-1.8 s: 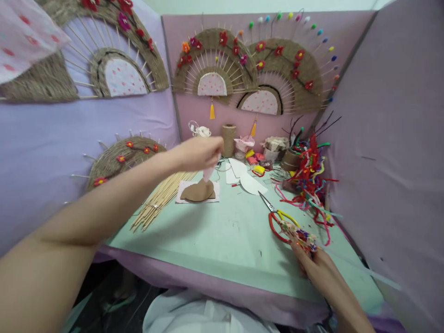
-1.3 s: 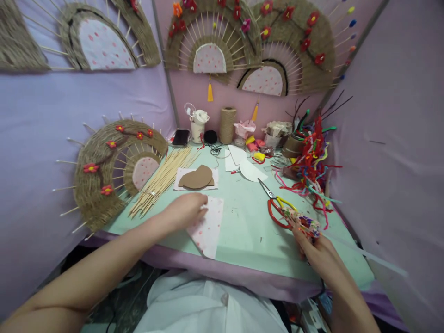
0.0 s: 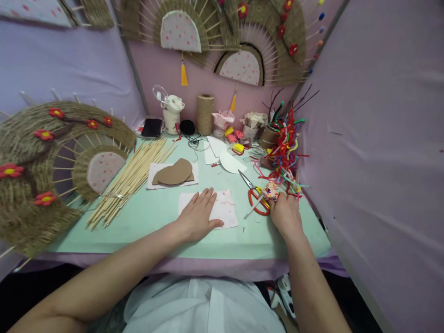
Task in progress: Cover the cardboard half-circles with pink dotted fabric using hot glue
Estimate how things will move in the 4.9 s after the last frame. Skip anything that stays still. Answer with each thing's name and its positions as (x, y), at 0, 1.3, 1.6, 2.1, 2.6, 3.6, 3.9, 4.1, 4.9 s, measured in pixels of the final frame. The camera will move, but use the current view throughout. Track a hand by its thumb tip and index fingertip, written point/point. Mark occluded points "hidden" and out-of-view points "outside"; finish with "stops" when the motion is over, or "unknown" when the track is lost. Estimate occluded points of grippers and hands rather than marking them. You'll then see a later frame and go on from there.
floral-patterned hot glue gun: (275, 190) (270, 199) stops
right hand: (272, 198)/(279, 197) (221, 201)/(221, 204) (226, 195)/(226, 199) (223, 193)/(224, 195) (232, 186)/(231, 188) (224, 191)/(223, 194) (234, 184)/(233, 185) (229, 188)/(227, 191) (224, 190)/(225, 193)

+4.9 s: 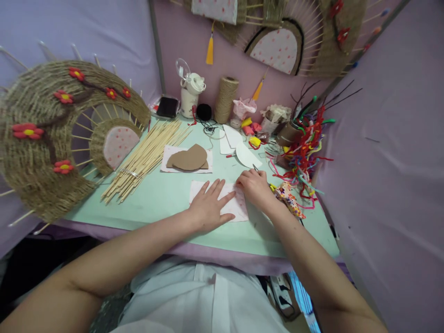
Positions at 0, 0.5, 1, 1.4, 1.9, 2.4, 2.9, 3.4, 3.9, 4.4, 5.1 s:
right hand: (238, 183)/(238, 185) (255, 174)/(254, 175) (295, 271)/(286, 272) (243, 190)/(248, 193) (234, 191)/(235, 193) (238, 186)/(239, 191) (235, 185)/(234, 189) (236, 184)/(236, 188) (236, 188)/(233, 192) (286, 198)/(285, 211) (243, 210)/(243, 215)

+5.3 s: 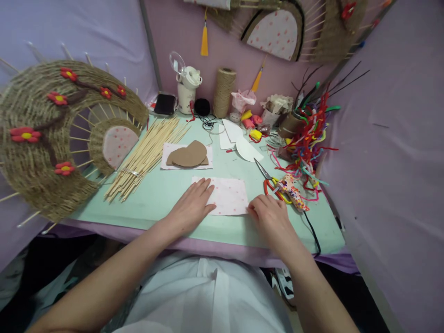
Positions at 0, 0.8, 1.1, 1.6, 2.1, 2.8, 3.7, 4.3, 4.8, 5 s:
cardboard half-circle with blue print: (190, 154) (190, 154) (190, 154) (195, 149) (233, 188) (246, 205) (196, 182) (205, 198) stops
floral-patterned hot glue gun: (293, 191) (293, 191) (293, 191) (293, 191) (293, 191) (293, 191) (298, 181) (272, 208) (234, 214) (233, 214)
left hand: (214, 204)/(215, 187) (214, 218)/(207, 188) (199, 171)/(193, 156) (204, 161)/(193, 147) (223, 176)/(237, 179) (237, 209)/(232, 173) (202, 191)/(191, 162) (205, 220)/(201, 170) (212, 229)/(211, 178) (212, 232)/(211, 179)
right hand: (251, 206)/(251, 210) (211, 223)/(223, 190) (244, 205)/(250, 183) (292, 194)/(293, 187) (232, 217)/(234, 190) (254, 228)/(251, 200) (296, 190)/(298, 183) (267, 223)/(251, 225) (229, 230)/(229, 249) (228, 230)/(228, 250)

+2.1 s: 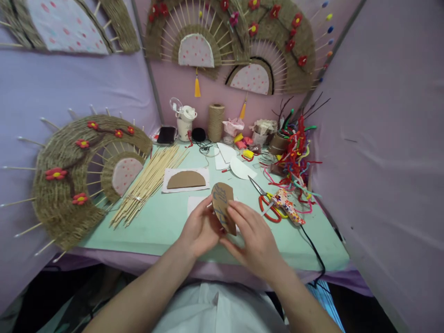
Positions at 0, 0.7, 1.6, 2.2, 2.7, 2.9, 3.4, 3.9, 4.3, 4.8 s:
cardboard half-circle with blue print: (223, 206) (233, 221) (193, 203) (198, 217) (198, 216) (196, 218) (197, 223) (201, 230) (202, 229) (205, 226)
floral-patterned hot glue gun: (287, 205) (287, 205) (291, 195) (261, 223) (228, 232) (227, 231) (228, 228) (232, 217) (236, 213) (242, 213)
left hand: (216, 196)/(230, 198) (232, 226)/(222, 193) (199, 211)/(189, 185) (201, 239)/(197, 192) (209, 247)/(206, 199) (208, 251)/(206, 199) (209, 251)/(206, 200) (209, 255)/(209, 200) (207, 253)/(207, 200) (207, 252)/(207, 200)
right hand: (227, 235)/(225, 208) (244, 242)/(240, 216) (289, 205)/(291, 198) (255, 237)/(245, 241) (222, 246)/(225, 267) (221, 246)/(224, 268) (222, 243)/(227, 267) (228, 230)/(233, 250) (232, 223)/(241, 247) (239, 223)/(250, 245)

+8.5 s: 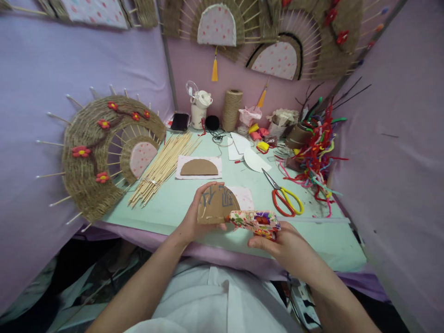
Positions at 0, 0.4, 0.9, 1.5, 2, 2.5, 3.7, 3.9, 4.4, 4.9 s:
cardboard half-circle with blue print: (217, 204) (216, 204) (217, 205) (219, 207) (208, 195) (233, 191) (233, 199) (232, 200) (233, 201) (234, 204)
floral-patterned hot glue gun: (255, 222) (260, 221) (263, 216) (255, 210) (290, 202) (295, 198) (299, 203) stops
left hand: (229, 232)/(214, 184) (227, 230)/(213, 183) (228, 232)/(215, 185) (228, 235)/(216, 186) (218, 211)/(203, 174) (229, 205)/(234, 174) (234, 213)/(233, 189) (234, 213)/(233, 189) (233, 215)/(234, 190) (233, 219)/(234, 193)
right hand: (247, 237)/(245, 236) (253, 236)/(248, 229) (254, 230)/(247, 221) (247, 223)/(242, 220) (281, 209)/(279, 202) (295, 205)/(298, 197) (259, 205)/(262, 187) (251, 212)/(253, 193) (251, 217)/(251, 200) (252, 218)/(253, 202)

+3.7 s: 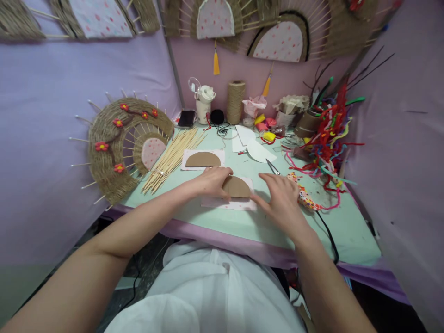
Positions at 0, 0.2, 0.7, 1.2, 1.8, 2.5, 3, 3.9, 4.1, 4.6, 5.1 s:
left hand: (230, 200)/(232, 178) (231, 200)/(232, 178) (230, 201)/(232, 179) (230, 205)/(233, 182) (231, 204)/(232, 183) (231, 204)/(232, 184) (231, 204)/(232, 184) (230, 206)/(231, 183) (219, 171)/(219, 150) (226, 229)/(231, 191) (225, 228)/(231, 192)
right hand: (255, 192)/(258, 175) (246, 198)/(249, 181) (247, 203)/(249, 188) (249, 205)/(250, 189) (249, 206)/(252, 190) (250, 206)/(251, 191) (251, 207)/(252, 192) (249, 210)/(249, 193) (246, 211)/(249, 192) (223, 228)/(228, 191) (222, 228)/(229, 192)

